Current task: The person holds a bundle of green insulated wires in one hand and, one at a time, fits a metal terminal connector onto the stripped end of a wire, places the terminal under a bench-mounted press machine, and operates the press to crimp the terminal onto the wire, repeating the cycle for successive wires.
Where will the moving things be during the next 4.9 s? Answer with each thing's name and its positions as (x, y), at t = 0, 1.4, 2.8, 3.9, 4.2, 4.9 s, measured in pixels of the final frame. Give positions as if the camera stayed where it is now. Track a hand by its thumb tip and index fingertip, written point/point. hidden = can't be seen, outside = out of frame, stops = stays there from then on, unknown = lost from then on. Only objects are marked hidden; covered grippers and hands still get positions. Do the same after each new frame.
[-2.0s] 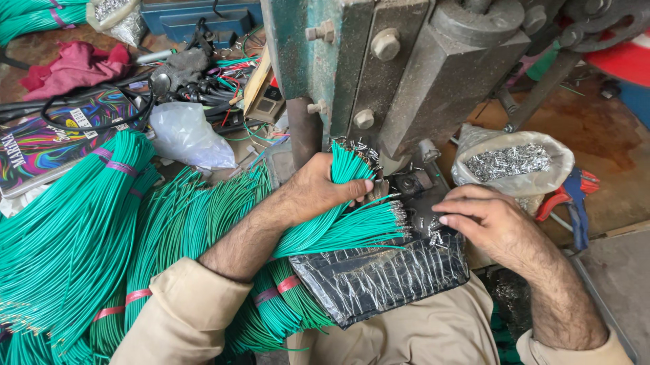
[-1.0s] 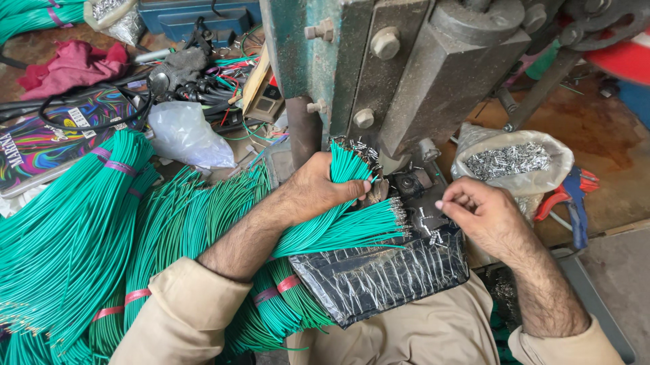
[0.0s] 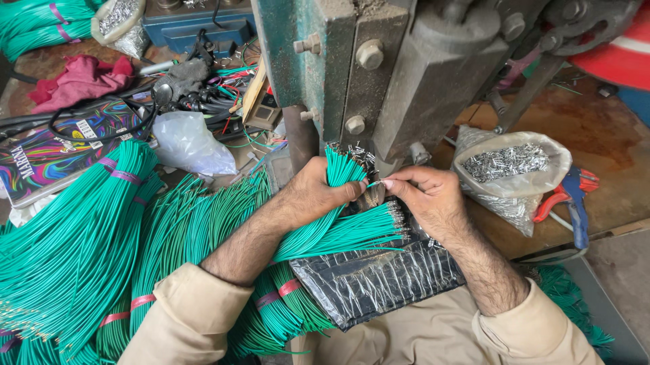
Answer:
single green wire: hidden hidden hidden (370, 186) (365, 203) hidden
right hand: (390, 184)/(387, 180) (429, 189)/(427, 185) (432, 215)/(424, 207) (392, 184)/(390, 182) (404, 197)/(396, 191) (418, 184)/(412, 179)

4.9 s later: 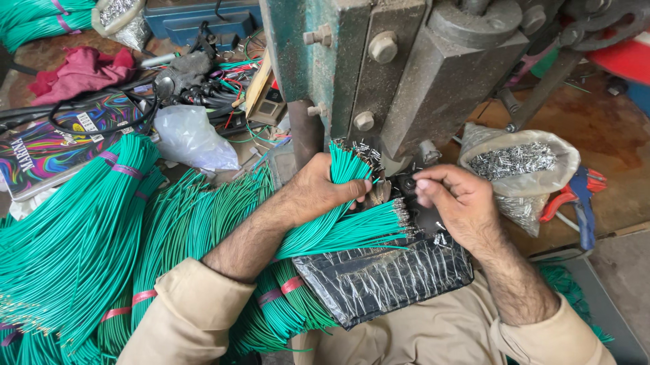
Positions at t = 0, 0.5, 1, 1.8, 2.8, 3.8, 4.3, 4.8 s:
right hand: (423, 183)/(417, 178) (396, 181)/(392, 179) (396, 182)/(391, 180) (419, 185)/(412, 177) (424, 201)/(415, 193) (396, 182)/(392, 178) (396, 184)/(392, 178) (439, 241)/(442, 229)

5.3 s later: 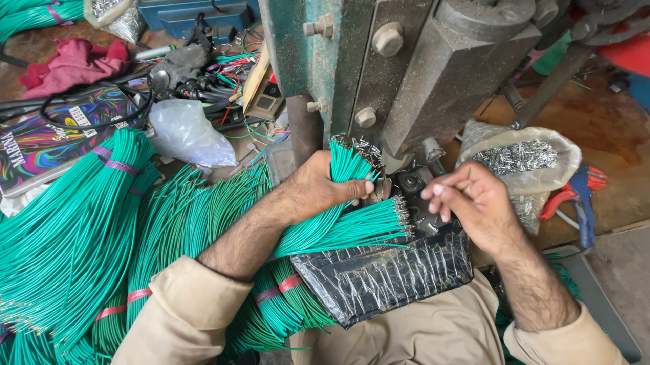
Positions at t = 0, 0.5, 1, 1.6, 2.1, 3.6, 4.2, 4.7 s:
right hand: (441, 189)/(442, 188) (400, 177)/(396, 174) (397, 180)/(393, 175) (443, 219)/(439, 216) (439, 218)/(433, 211) (431, 216)/(424, 207) (403, 179)/(399, 173) (396, 179)/(394, 176)

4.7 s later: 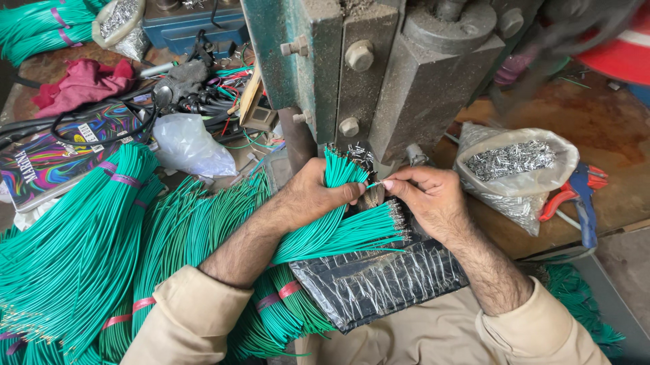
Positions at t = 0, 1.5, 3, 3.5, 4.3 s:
right hand: (390, 186)/(388, 182) (389, 187)/(386, 183) (476, 176)/(469, 169) (447, 206)/(432, 204) (445, 190)/(443, 185)

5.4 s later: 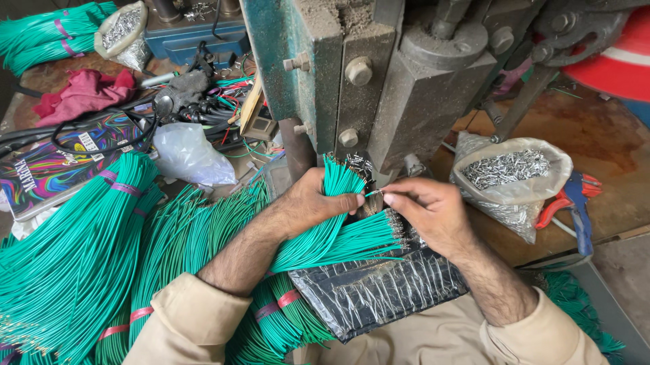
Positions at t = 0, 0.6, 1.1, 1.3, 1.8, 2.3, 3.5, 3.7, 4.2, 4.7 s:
single green wire: hidden hidden (367, 195) (369, 195) (364, 210) hidden hidden hidden hidden hidden
right hand: (392, 201)/(386, 191) (422, 203)/(419, 199) (389, 193)/(385, 190) (389, 194)/(386, 190) (398, 204)/(391, 197) (434, 210)/(432, 204) (389, 197)/(384, 192) (411, 211)/(407, 203) (427, 216)/(421, 206) (395, 191)/(391, 186)

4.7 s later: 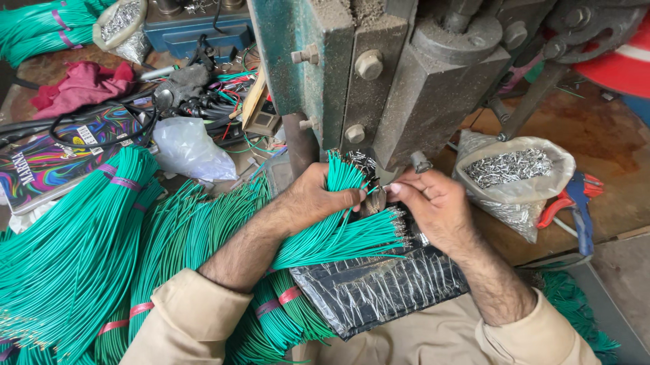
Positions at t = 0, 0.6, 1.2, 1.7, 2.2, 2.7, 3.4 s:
single green wire: hidden hidden hidden hidden (372, 192) (366, 207) hidden
right hand: (398, 189)/(394, 184) (392, 192)/(390, 190) (432, 224)/(429, 212) (425, 195)/(419, 191) (392, 193)/(389, 191) (408, 206)/(400, 197) (430, 197)/(423, 192)

